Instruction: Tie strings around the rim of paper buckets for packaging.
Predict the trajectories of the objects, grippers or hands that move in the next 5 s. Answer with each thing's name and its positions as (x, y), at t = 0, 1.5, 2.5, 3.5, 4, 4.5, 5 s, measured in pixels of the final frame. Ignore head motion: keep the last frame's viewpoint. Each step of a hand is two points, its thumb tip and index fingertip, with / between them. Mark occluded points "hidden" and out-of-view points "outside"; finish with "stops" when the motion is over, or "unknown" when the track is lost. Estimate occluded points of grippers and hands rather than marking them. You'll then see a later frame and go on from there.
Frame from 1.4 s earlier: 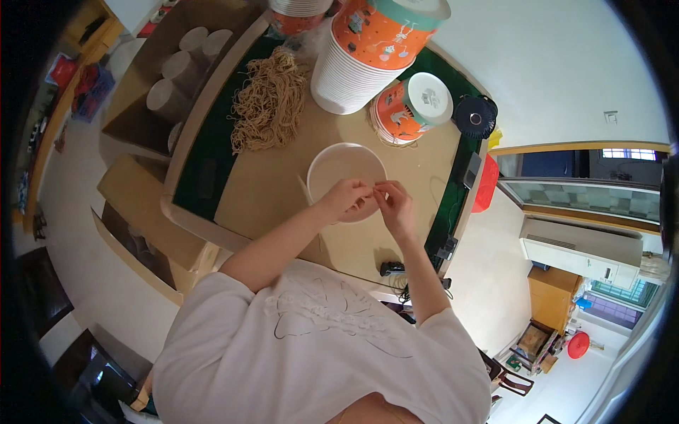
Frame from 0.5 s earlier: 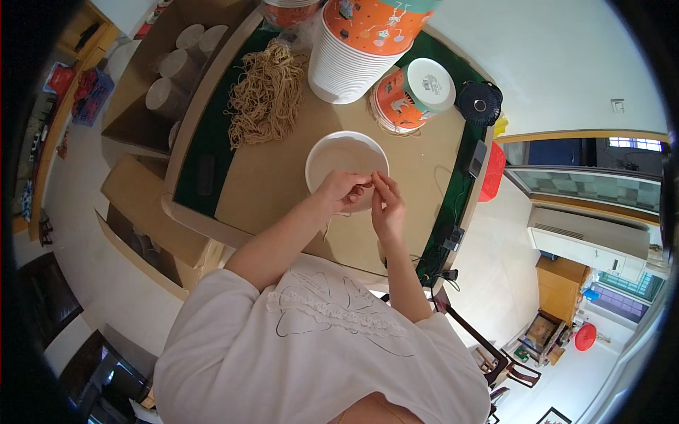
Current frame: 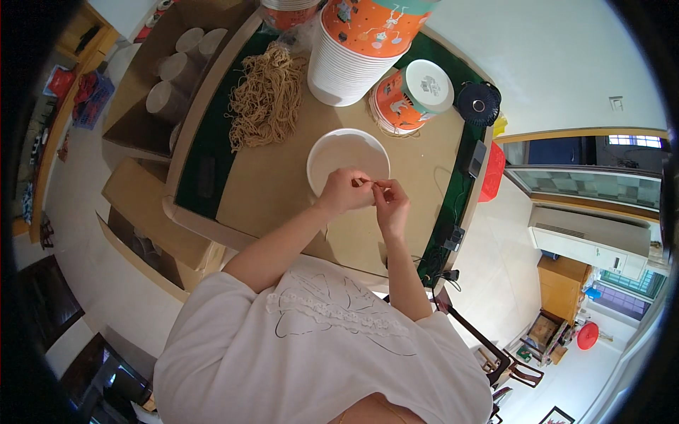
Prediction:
orange paper bucket with white inside: (348, 166) (347, 167) (348, 168) (350, 171) (370, 221) (373, 200) (367, 199)
tan string: (371, 183) (362, 186) (363, 183) (384, 215) (341, 167) (329, 181) (341, 217)
left hand: (369, 181)/(369, 181) (363, 175)/(363, 181) (358, 177)/(356, 179) (386, 233)/(383, 233) (320, 158)/(319, 164) (311, 189)/(317, 192) (331, 220)/(335, 222)
right hand: (375, 187)/(377, 184) (372, 188)/(374, 184) (372, 188)/(372, 186) (379, 199)/(382, 199) (380, 184)/(378, 175) (351, 200)/(349, 190) (329, 274)/(321, 269)

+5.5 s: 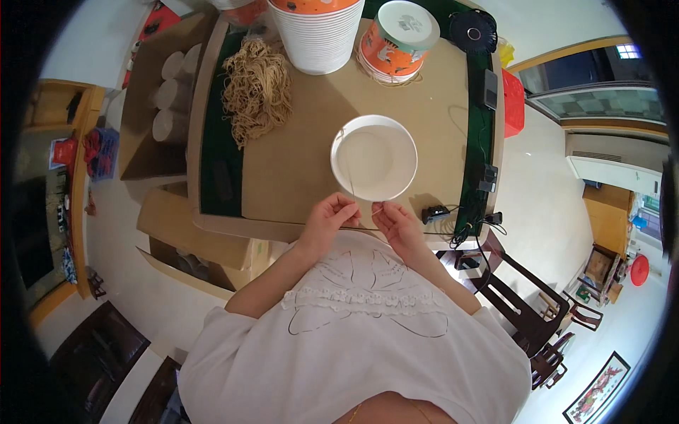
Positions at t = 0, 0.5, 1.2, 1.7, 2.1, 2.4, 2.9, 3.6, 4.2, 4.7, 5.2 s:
orange paper bucket with white inside: (373, 158) (373, 158) (351, 135) (332, 136) (335, 135) (337, 133) (339, 132) (343, 134) (336, 130) stops
tan string: (353, 195) (357, 221) (389, 152) (356, 150) (360, 149) (372, 151) (369, 154) (378, 159) (387, 183) (377, 186) (377, 179)
left hand: (353, 205)/(354, 209) (343, 209)/(342, 208) (379, 157)/(377, 149) (343, 153)/(342, 144) (355, 153)/(354, 144) (359, 153)/(358, 145) (367, 155)/(368, 144) (374, 162)/(375, 153) (377, 189)/(393, 173) (373, 181)/(369, 180) (376, 168)/(368, 175)
right hand: (387, 206)/(380, 206) (421, 180)/(419, 175) (394, 151)/(394, 148) (363, 153)/(363, 148) (370, 152)/(368, 146) (377, 155)/(379, 147) (375, 154)/(381, 143) (381, 161)/(384, 152) (387, 187)/(390, 181) (380, 184)/(383, 181) (382, 175)/(382, 176)

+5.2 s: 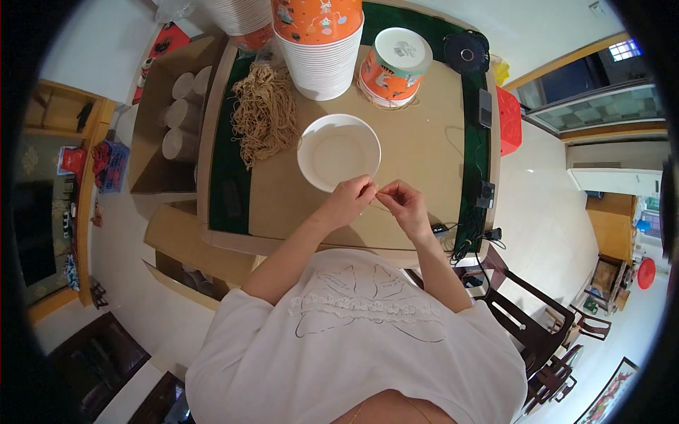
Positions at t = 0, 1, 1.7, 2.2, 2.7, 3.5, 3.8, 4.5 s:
orange paper bucket with white inside: (338, 153) (338, 153) (340, 153) (341, 153) (347, 162) (353, 163) (357, 162) (351, 176)
tan string: (377, 198) (377, 185) (380, 185) (379, 184) (379, 172) (321, 171) (322, 172) (343, 149)
left hand: (375, 188)/(369, 195) (372, 180)/(368, 182) (369, 172)/(371, 169) (373, 173)/(372, 173) (372, 172)/(373, 172) (324, 179)/(318, 168) (317, 182)/(317, 178) (349, 181)/(352, 165)
right hand: (381, 194)/(381, 195) (378, 185)/(380, 184) (386, 177)/(385, 177) (385, 177)/(383, 177) (387, 168)/(385, 162) (386, 162)/(389, 160) (391, 164)/(394, 163) (384, 184)/(387, 183)

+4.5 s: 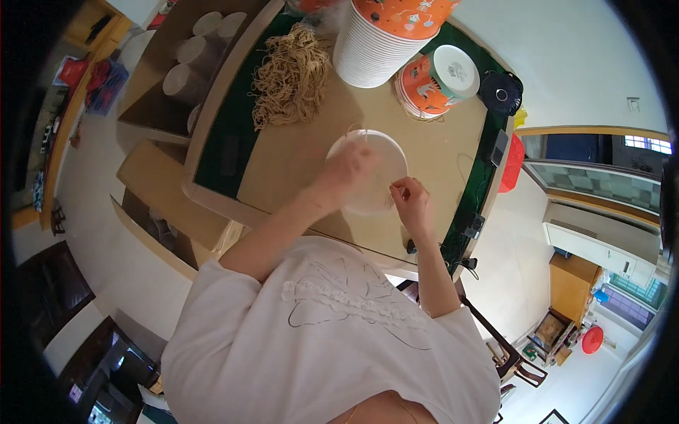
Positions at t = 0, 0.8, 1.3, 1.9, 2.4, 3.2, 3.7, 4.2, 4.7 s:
orange paper bucket with white inside: (368, 172) (366, 159) (357, 155) stops
tan string: (366, 142) (390, 189) (385, 170) (385, 164) (383, 170) (383, 172) (384, 171) (384, 170) (378, 174)
left hand: (364, 176)/(372, 162) (386, 182)/(379, 180) (380, 168)/(378, 162) (388, 182)/(380, 182) (379, 170)/(381, 175) (380, 171)/(380, 173) (380, 172)/(379, 177) (380, 171)/(381, 171) (376, 167)/(375, 167)
right hand: (394, 189)/(397, 189) (395, 190)/(398, 187) (391, 175)/(392, 172) (392, 163)/(391, 162) (389, 177)/(390, 171) stops

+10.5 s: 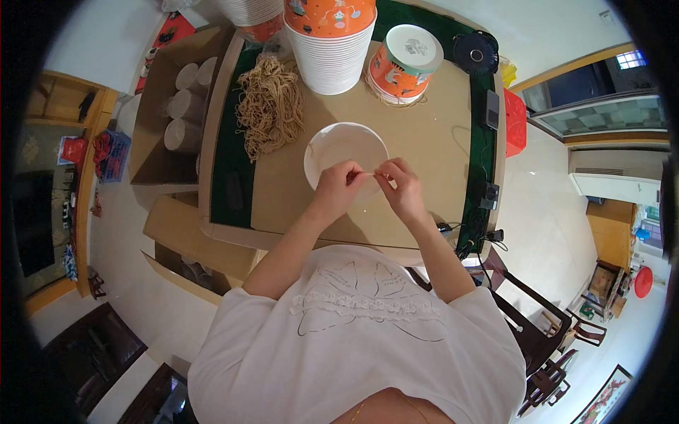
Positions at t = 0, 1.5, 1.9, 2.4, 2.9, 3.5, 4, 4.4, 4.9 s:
orange paper bucket with white inside: (346, 160) (361, 205) (368, 225) (421, 115) (426, 43) (408, 47) (395, 45) stops
tan string: (368, 174) (347, 165) (376, 156) (421, 144) (408, 83) hidden hidden hidden hidden
nested orange paper buckets with teal base: (330, 15) (330, 15) (330, 15) (330, 15) (330, 15) (330, 15) outside outside (354, 124)
left hand: (364, 177)/(360, 177) (322, 176)/(328, 179) (338, 196)/(341, 200) (386, 130)/(376, 103) (401, 77)/(402, 47) (342, 153)/(345, 138) outside outside (344, 182)/(305, 118)
right hand: (378, 176)/(380, 173) (400, 168)/(391, 165) (393, 188)/(386, 193) (461, 140)/(457, 115) (451, 78)/(455, 60) (404, 73)/(397, 54) (381, 19)/outside outside (396, 174)/(407, 110)

